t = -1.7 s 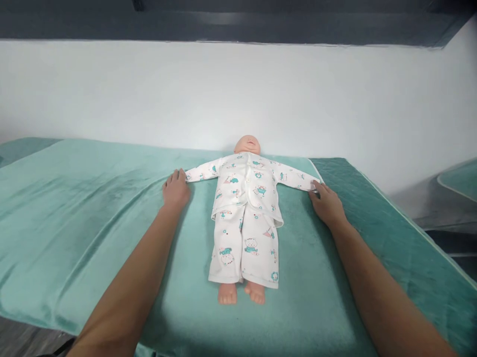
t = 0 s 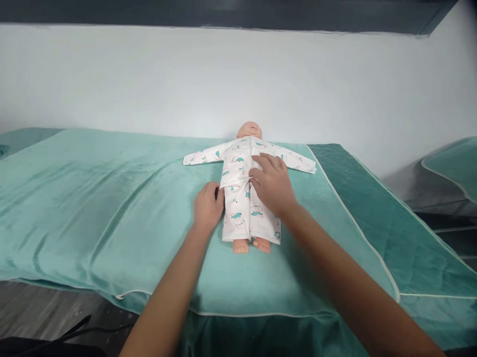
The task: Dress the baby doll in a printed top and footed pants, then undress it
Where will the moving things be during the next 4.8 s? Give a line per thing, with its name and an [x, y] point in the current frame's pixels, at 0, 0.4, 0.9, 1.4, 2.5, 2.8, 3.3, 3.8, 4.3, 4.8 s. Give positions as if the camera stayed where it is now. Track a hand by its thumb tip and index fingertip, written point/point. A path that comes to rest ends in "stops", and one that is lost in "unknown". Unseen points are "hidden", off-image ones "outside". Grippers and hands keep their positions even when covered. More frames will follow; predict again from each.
left hand: [221, 189]/[223, 191] [222, 191]/[223, 193] [222, 194]/[222, 194] [220, 196]/[220, 190] [228, 255]/[234, 244] [230, 246]/[233, 246] [235, 247]/[236, 244] [251, 247]/[258, 241] [267, 244]/[263, 241] [270, 243]/[264, 244]
right hand: [255, 177]/[249, 180] [259, 179]/[254, 182] [253, 231]/[249, 230] [250, 240]/[246, 245] [277, 252]/[263, 241] [276, 242]/[272, 237] [285, 244]/[282, 244] [279, 244]/[277, 241] [282, 245]/[277, 246] [281, 248]/[277, 249]

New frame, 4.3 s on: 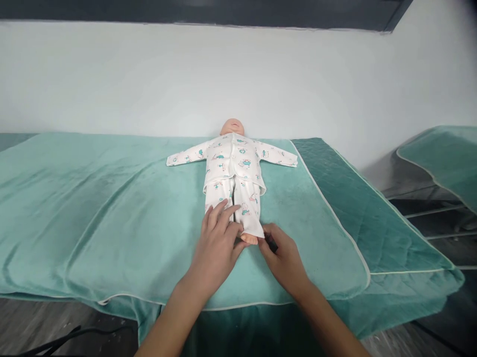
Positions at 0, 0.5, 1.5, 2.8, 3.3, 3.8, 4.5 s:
white printed baby pants: [236, 203] [236, 202] [233, 208] [229, 212] stops
left hand: [245, 239]/[241, 236] [247, 237]/[242, 239] [228, 243]/[227, 232] unknown
right hand: [260, 239]/[256, 240] [260, 241]/[255, 242] [254, 248]/[258, 246] [290, 245]/[289, 241] [288, 248]/[287, 243] [157, 240]/[187, 127] unknown

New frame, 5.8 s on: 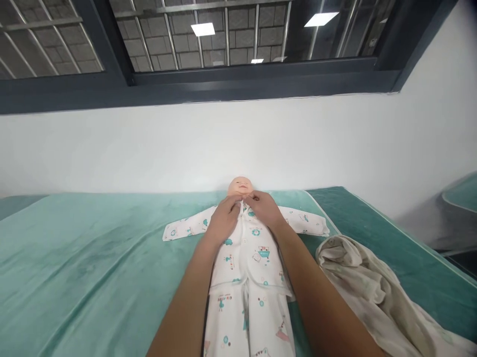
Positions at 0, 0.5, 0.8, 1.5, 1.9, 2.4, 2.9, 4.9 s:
white printed baby top: [246, 243] [249, 243] [246, 245] [248, 244] [249, 242] [250, 242] [251, 243] [278, 232]
left hand: [240, 202]/[247, 198] [245, 211]/[251, 212] [240, 216]/[248, 215] [248, 225]/[252, 218] [246, 223]/[250, 218] [245, 223]/[252, 220] [245, 235]/[251, 229] [243, 231]/[241, 233]
right hand: [245, 196]/[251, 205] [252, 203]/[255, 196] [243, 222]/[256, 230] [252, 216]/[255, 226] [254, 219]/[253, 225] [254, 219]/[252, 223] [264, 223]/[265, 229] [288, 217]/[295, 224]

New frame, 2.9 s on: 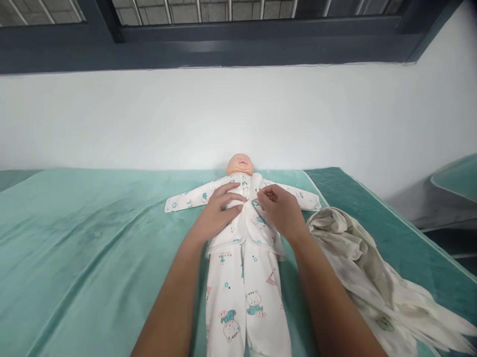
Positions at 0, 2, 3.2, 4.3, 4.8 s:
white printed baby top: [246, 213] [271, 204] [207, 231] [202, 225] [203, 222]
baby doll: [244, 230] [244, 230] [244, 230] [239, 221] [241, 223]
left hand: [241, 204]/[247, 199] [239, 202]/[237, 203] [218, 183]/[219, 178] [203, 187]/[203, 193] [196, 190]/[197, 195]
right hand: [259, 194]/[260, 200] [283, 189]/[288, 195] [262, 182]/[255, 180] [216, 199]/[215, 196] [214, 202]/[210, 195]

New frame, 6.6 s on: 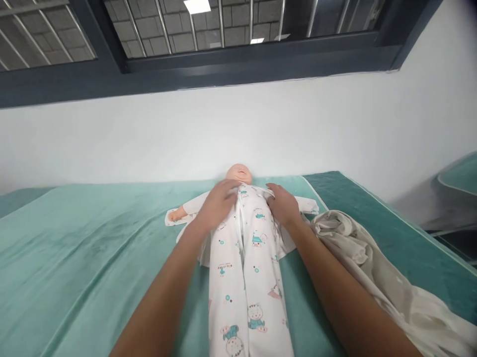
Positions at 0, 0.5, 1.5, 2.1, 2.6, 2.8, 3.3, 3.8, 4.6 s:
white printed baby top: [282, 235] [287, 232] [279, 227] [279, 229] [285, 216] stops
white printed baby pants: [246, 273] [246, 273] [246, 273] [246, 273] [246, 273] [246, 273] [240, 282] [242, 285] [241, 288]
baby doll: [243, 230] [239, 231] [232, 234] stops
right hand: [274, 198]/[268, 187] [280, 194]/[276, 191] [292, 200]/[286, 193] [299, 195]/[305, 190] [292, 190]/[287, 185] [270, 194]/[268, 189] [244, 201]/[242, 192] [231, 219]/[234, 200] [257, 201]/[258, 203]

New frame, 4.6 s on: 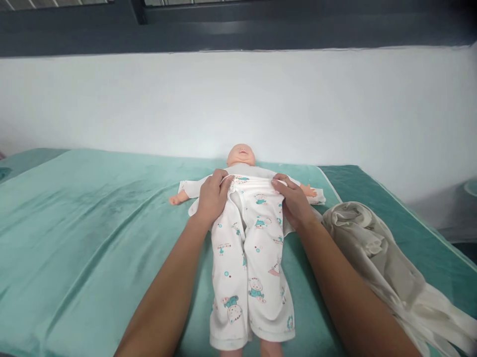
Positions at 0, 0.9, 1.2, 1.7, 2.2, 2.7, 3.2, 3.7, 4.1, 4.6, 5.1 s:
white printed baby pants: [250, 258] [249, 261] [247, 261] [250, 251] [247, 254] [247, 264] [248, 265] [243, 273] [248, 279] [255, 340] hidden
left hand: [230, 178]/[229, 180] [221, 222]/[219, 205] [222, 213]/[216, 205] [223, 200]/[220, 203] [219, 209]/[219, 204] [217, 238]/[217, 228] [232, 263]/[225, 245] [227, 274]/[223, 260] outside/[235, 292] outside/[234, 326] unknown
right hand: [273, 181]/[272, 183] [271, 221]/[267, 209] [268, 213]/[273, 211] [275, 201]/[284, 210] [265, 234]/[266, 226] [273, 239]/[279, 244] [264, 272]/[274, 275] outside/[266, 278] [250, 350]/[269, 291] outside unknown

